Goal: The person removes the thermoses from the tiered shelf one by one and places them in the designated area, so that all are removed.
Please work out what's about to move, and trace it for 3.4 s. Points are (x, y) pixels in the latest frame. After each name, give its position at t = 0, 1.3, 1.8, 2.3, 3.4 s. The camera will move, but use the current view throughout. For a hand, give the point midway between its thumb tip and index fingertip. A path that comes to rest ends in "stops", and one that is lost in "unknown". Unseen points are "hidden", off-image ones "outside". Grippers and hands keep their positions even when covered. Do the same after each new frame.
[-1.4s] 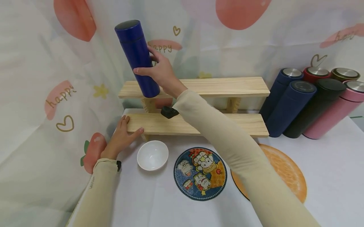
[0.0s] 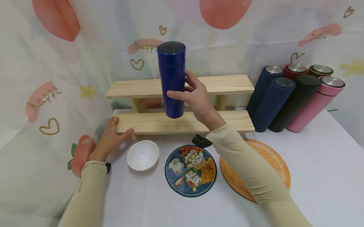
glossy royal blue thermos: (172, 79) (223, 92) (252, 96) (277, 101) (289, 118)
right hand: (180, 80) (230, 92) (257, 95) (280, 101) (294, 116)

